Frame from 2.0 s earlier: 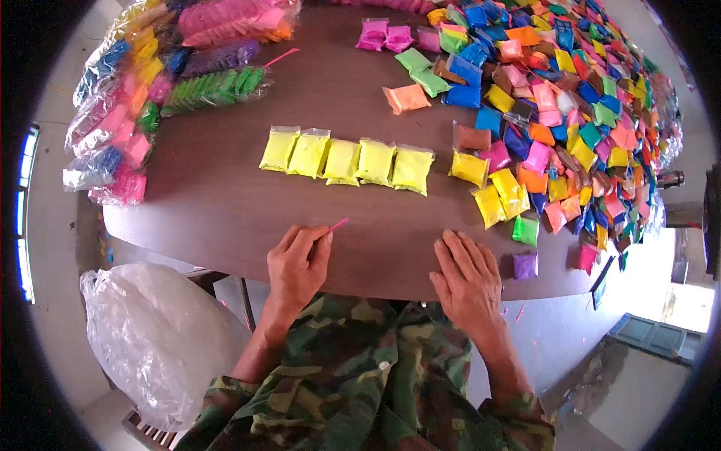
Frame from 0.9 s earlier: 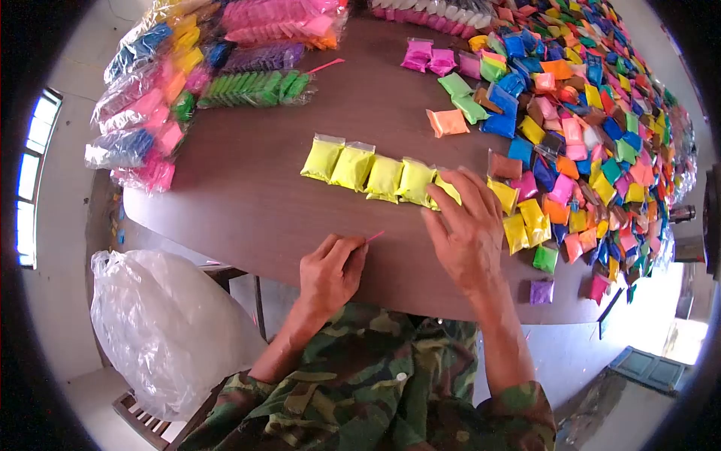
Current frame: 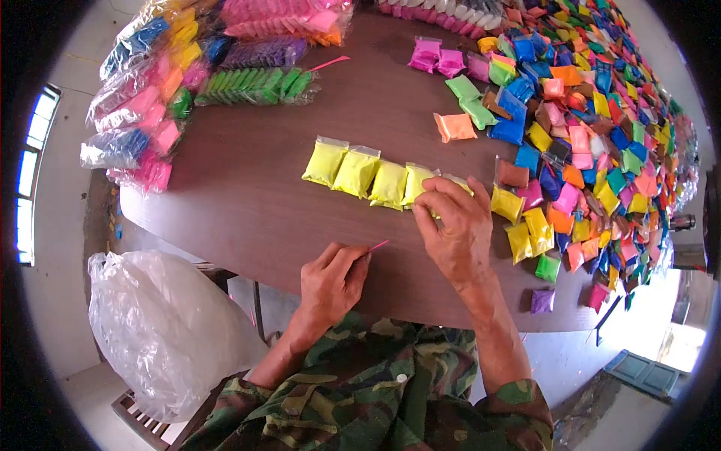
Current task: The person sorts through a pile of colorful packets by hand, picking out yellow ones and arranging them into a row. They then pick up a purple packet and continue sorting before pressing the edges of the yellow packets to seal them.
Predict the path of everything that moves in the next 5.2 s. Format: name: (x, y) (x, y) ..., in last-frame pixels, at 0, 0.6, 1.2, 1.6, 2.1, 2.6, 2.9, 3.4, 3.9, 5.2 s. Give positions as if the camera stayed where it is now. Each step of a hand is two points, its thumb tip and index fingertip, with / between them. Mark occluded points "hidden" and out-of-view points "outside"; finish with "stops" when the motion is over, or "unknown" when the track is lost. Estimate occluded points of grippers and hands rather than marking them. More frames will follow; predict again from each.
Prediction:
small pink plastic stick: (377, 246) (380, 248) (379, 250) (421, 257) (427, 235) (380, 222) (356, 219) (322, 205) (352, 233) (409, 260)
left hand: (364, 256)/(365, 251) (367, 257)/(366, 253) (369, 258)/(367, 257) (408, 267)/(405, 263) (420, 245)/(415, 240) (374, 233)/(368, 235) (350, 230)/(345, 230) (313, 215)/(310, 216) (346, 244)/(342, 244) (400, 269)/(396, 269)
right hand: (422, 206)/(424, 203) (563, 344)/(553, 347) (535, 353)/(527, 358) (530, 350)/(536, 342) (564, 335)/(572, 328) (560, 332)/(568, 323) (560, 333)/(568, 322) (559, 332)/(567, 322) (560, 334)/(567, 325) (587, 304)/(586, 302)

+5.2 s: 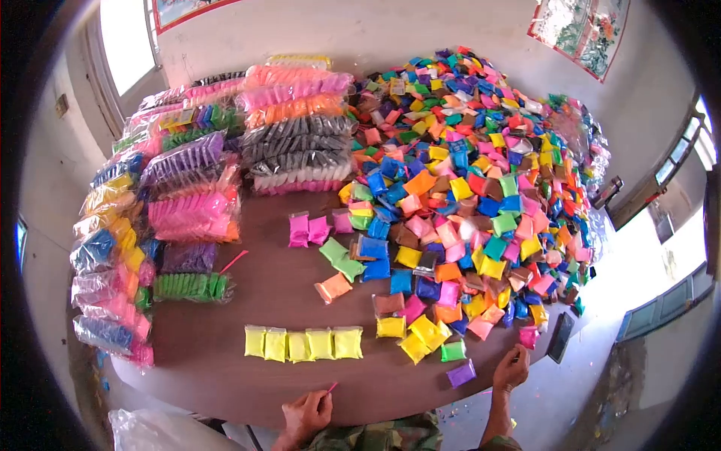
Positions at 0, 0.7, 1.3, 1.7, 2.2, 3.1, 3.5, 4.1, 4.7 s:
right hand: (517, 349)/(517, 346) (375, 184)/(377, 162) (459, 190)/(453, 171) (478, 190)/(483, 174) (416, 184)/(414, 171) (429, 189)/(422, 173) (459, 170)/(458, 153) (505, 169)/(506, 158) (518, 170)/(524, 166)

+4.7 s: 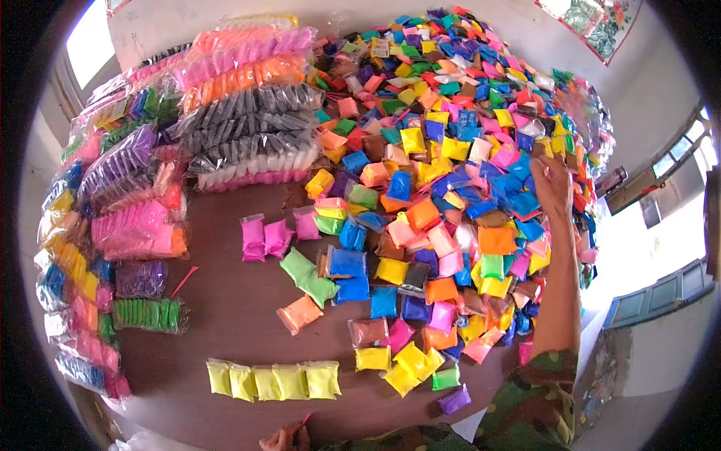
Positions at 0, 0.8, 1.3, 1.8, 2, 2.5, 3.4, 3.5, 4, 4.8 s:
peach packet: hidden hidden hidden hidden hidden hidden hidden hidden (548, 241) (461, 301)
right hand: (535, 162)/(541, 156) (321, 147)/(323, 130) (403, 146)/(410, 134) (471, 157)/(473, 139) (498, 167)/(499, 150) (520, 180)/(524, 161) (542, 195)/(542, 174) (537, 193)/(535, 172) (563, 223)/(545, 214) (459, 297)/(456, 282)

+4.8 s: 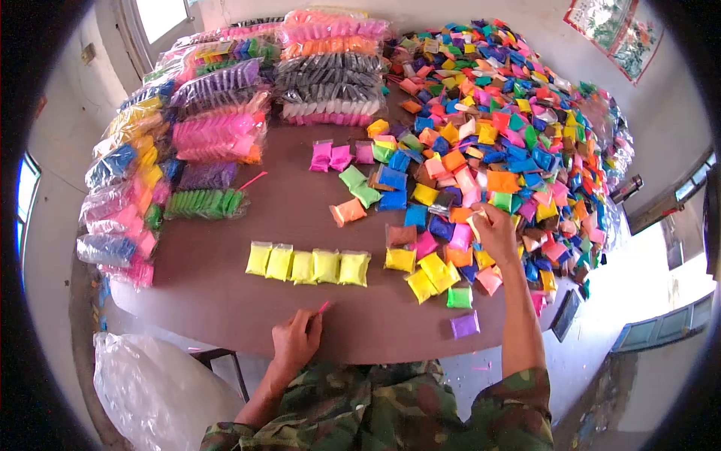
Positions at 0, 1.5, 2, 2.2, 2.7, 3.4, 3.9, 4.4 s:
small pink plastic stick: (323, 308) hidden (428, 236) (436, 256) (426, 329) (417, 337) (410, 333) (418, 333)
peach packet: (478, 225) hidden (465, 209) stops
left hand: (319, 317)/(314, 318) (337, 321)/(336, 317) (420, 239)/(419, 230) (424, 257)/(426, 249) (415, 335)/(411, 329) (409, 340)/(407, 339) (403, 337)/(401, 336) (415, 337)/(412, 336)
right hand: (476, 215)/(475, 205) (451, 179)/(450, 175) (465, 232)/(461, 222) (485, 252)/(479, 242) (466, 347)/(467, 335) (510, 344)/(510, 337) (565, 289)/(565, 283) (561, 220)/(569, 225)

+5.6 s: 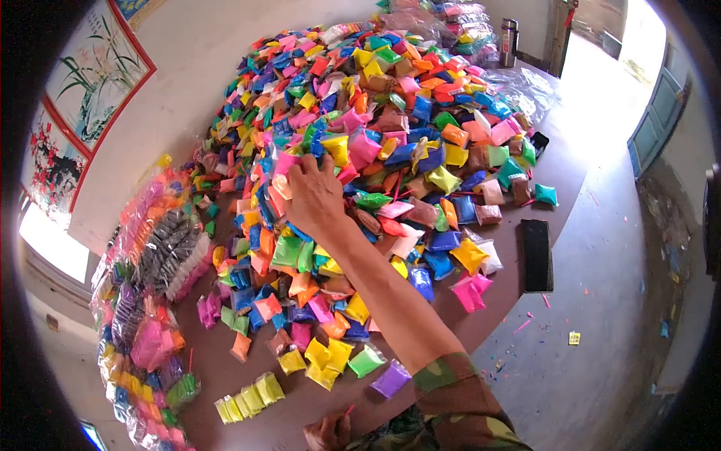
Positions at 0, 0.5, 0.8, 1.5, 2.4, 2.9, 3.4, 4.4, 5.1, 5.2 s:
pale yellow packet: (444, 179) (444, 179) (444, 179) (444, 179) (444, 179) (444, 179) (444, 179) (444, 179) (444, 179) (362, 207)
right hand: (290, 196)/(296, 179) (276, 225)/(268, 211) (276, 254)/(266, 241) (352, 272)/(354, 235) (427, 140)/(435, 149) (390, 133)/(395, 135) (314, 129)/(320, 110) (297, 237)/(282, 211) (356, 247)/(356, 226) (342, 239)/(346, 214)

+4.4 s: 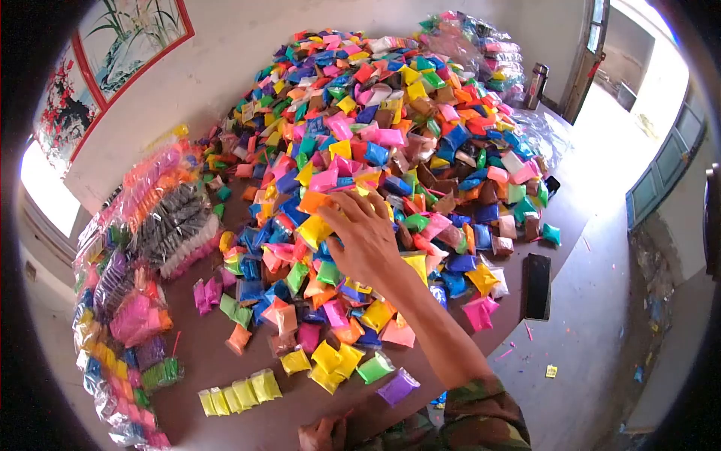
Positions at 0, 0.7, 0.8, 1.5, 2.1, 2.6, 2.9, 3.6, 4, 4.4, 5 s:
small pink plastic stick: hidden hidden hidden (316, 446) (281, 433) stops
pale yellow packet: (467, 207) (467, 207) (385, 219) (347, 396) (353, 397) (343, 398) (345, 397) (339, 399) (338, 399) (336, 398) (317, 405)
left hand: (341, 423)/(339, 417) (346, 422)/(339, 419) (342, 423)/(340, 420) outside/(305, 450) (280, 440)/(276, 440) stops
right hand: (333, 238)/(325, 209) (393, 256)/(398, 237) (380, 246)/(390, 224) (321, 425)/(320, 408) (327, 444)/(326, 412) (313, 450)/(316, 418) (317, 450)/(318, 416) (310, 450)/(312, 418) (315, 442)/(316, 410) (314, 439)/(314, 408) (303, 424)/(301, 411)

